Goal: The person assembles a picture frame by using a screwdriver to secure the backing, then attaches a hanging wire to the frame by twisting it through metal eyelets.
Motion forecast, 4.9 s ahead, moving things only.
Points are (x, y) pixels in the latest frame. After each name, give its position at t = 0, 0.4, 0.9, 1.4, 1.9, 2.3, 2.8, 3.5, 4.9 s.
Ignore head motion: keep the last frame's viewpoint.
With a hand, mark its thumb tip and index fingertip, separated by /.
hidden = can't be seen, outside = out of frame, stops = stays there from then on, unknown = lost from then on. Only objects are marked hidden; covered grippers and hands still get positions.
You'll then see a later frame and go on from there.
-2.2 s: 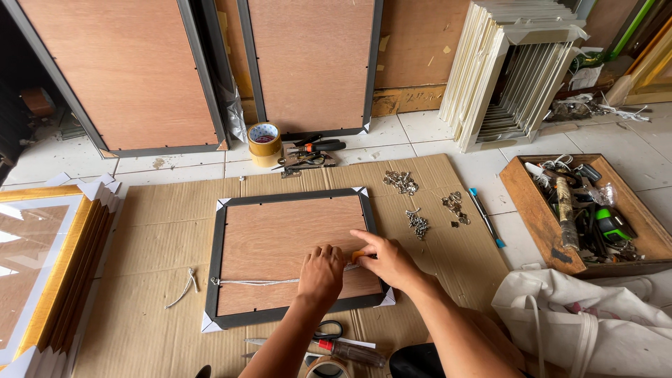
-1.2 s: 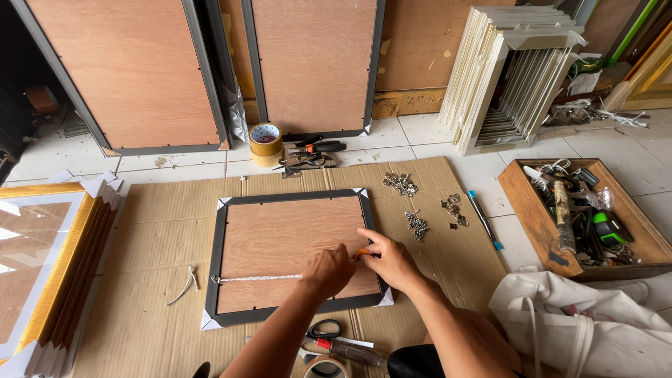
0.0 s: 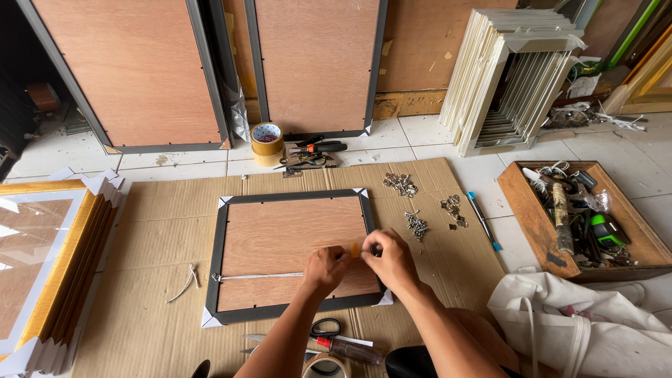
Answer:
gold picture frame with hanging cord: (294, 254) (294, 254) (294, 254) (294, 254) (294, 254) (290, 242) (22, 207) outside outside
metal cutter blade: (355, 251) hidden hidden hidden hidden (409, 297) stops
white hanging cord: (276, 275) (276, 274) (276, 274) (276, 274) (259, 278) (228, 264) hidden hidden hidden
left hand: (348, 258)/(348, 264) (346, 255)/(350, 261) (346, 255)/(350, 260) (347, 255)/(351, 260) (325, 307)/(316, 286) (286, 297)/(293, 272) outside unknown
right hand: (365, 256)/(365, 249) (357, 273)/(357, 259) (355, 257)/(357, 256) (354, 249)/(351, 246) (350, 272)/(356, 267) (293, 309)/(293, 268) (64, 157)/(162, 180) outside outside

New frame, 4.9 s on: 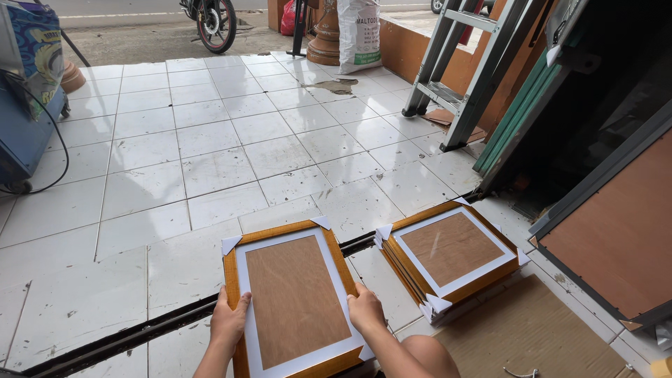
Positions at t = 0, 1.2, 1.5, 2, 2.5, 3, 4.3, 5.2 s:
gold picture frame with hanging cord: (294, 299) (396, 336) stops
gold picture frame with plywood backing: (452, 249) (446, 249) (455, 236) (658, 343) outside stops
left hand: (247, 290)/(220, 286) (423, 276)/(411, 281) (445, 261)/(434, 263) outside outside outside outside outside
right hand: (355, 297)/(358, 283) (461, 285)/(452, 295) (468, 264)/(469, 265) outside outside outside outside outside

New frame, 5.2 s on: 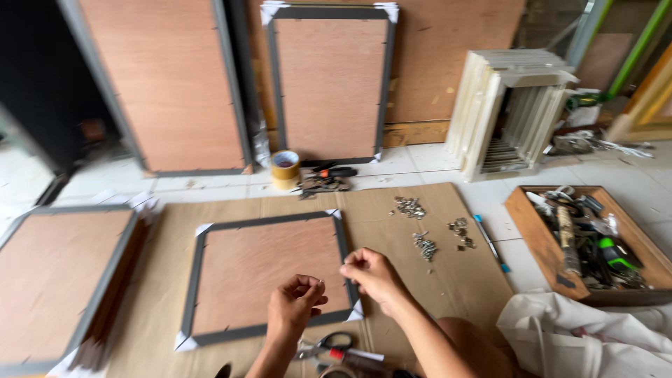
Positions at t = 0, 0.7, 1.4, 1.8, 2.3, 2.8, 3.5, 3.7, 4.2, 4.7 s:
small metal hanger with screw: (345, 264) (263, 337) (268, 333) stops
left hand: (323, 283)/(321, 290) (257, 336)/(258, 339) (265, 335)/(264, 337) (269, 335)/(268, 339) (265, 339)/(268, 344) (264, 337)/(267, 345) (260, 340)/(265, 340) (257, 340)/(264, 338) (261, 341)/(267, 341) (263, 344)/(264, 344)
right hand: (343, 272)/(347, 267) (267, 336)/(264, 332) (269, 333)/(267, 329) (272, 332)/(272, 328) (272, 335)/(269, 327) (272, 334)/(269, 324) (269, 335)/(269, 330) (271, 333)/(268, 334) (275, 325)/(269, 328) (269, 334)/(271, 340)

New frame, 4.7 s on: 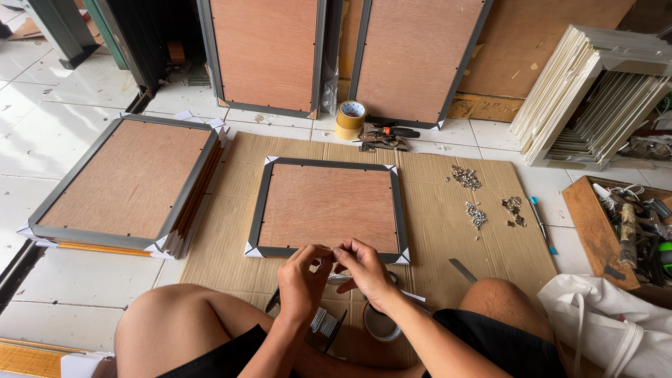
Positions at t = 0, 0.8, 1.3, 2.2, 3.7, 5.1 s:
small metal hanger with screw: (333, 250) (335, 254) (337, 254) (338, 259) (351, 260) (342, 251)
left hand: (327, 259)/(329, 259) (325, 255)/(330, 255) (329, 257)/(334, 261) (331, 266)/(334, 262) (348, 263)/(351, 265) (336, 254)/(336, 252)
right hand: (334, 252)/(334, 257) (339, 253)/(340, 256) (338, 260)/(343, 258) (346, 268)/(343, 264) (357, 257)/(360, 264) (352, 248)/(343, 250)

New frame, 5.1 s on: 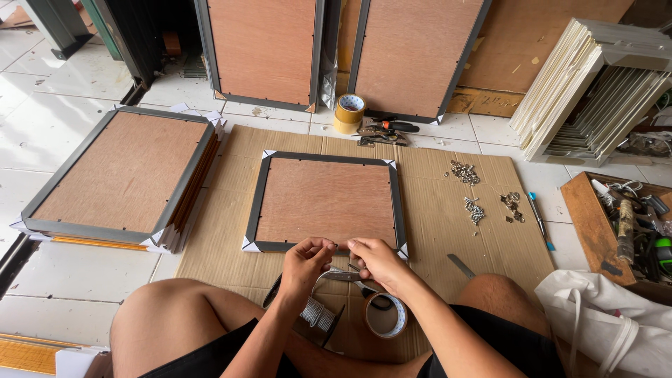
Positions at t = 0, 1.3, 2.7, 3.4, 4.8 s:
red-collared screwdriver: hidden hidden (382, 284) (382, 284) (393, 258)
left hand: (334, 248)/(335, 246) (340, 251)/(336, 248) (341, 257)/(340, 255) (337, 257)/(337, 255) (355, 252)/(351, 251)
right hand: (350, 242)/(342, 245) (338, 253)/(343, 247) (344, 259)/(343, 251) (342, 251)/(339, 249) (395, 260)/(395, 261)

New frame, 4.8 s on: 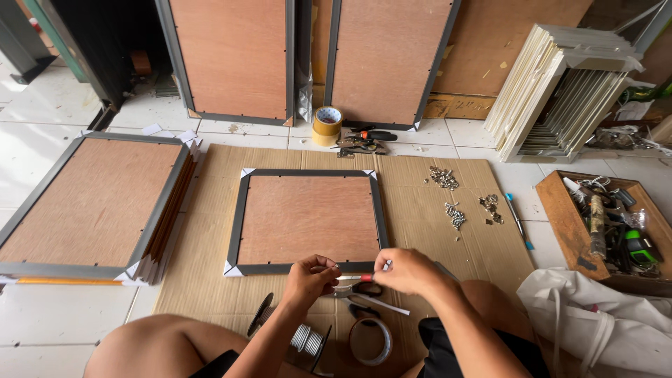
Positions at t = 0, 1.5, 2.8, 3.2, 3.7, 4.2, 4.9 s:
red-collared screwdriver: (376, 277) (413, 202) (402, 205) (402, 202) (398, 202) (403, 204) (410, 206)
small metal hanger with screw: (336, 269) (383, 231) (382, 233) (381, 230) hidden hidden hidden
left hand: (339, 270)/(335, 270) (380, 234)/(377, 231) stops
right hand: (379, 278)/(379, 278) (416, 210)/(410, 206) (411, 215)/(402, 216) (410, 211)/(401, 212) (387, 191)/(415, 207) (386, 202)/(406, 193) (411, 204)/(418, 209)

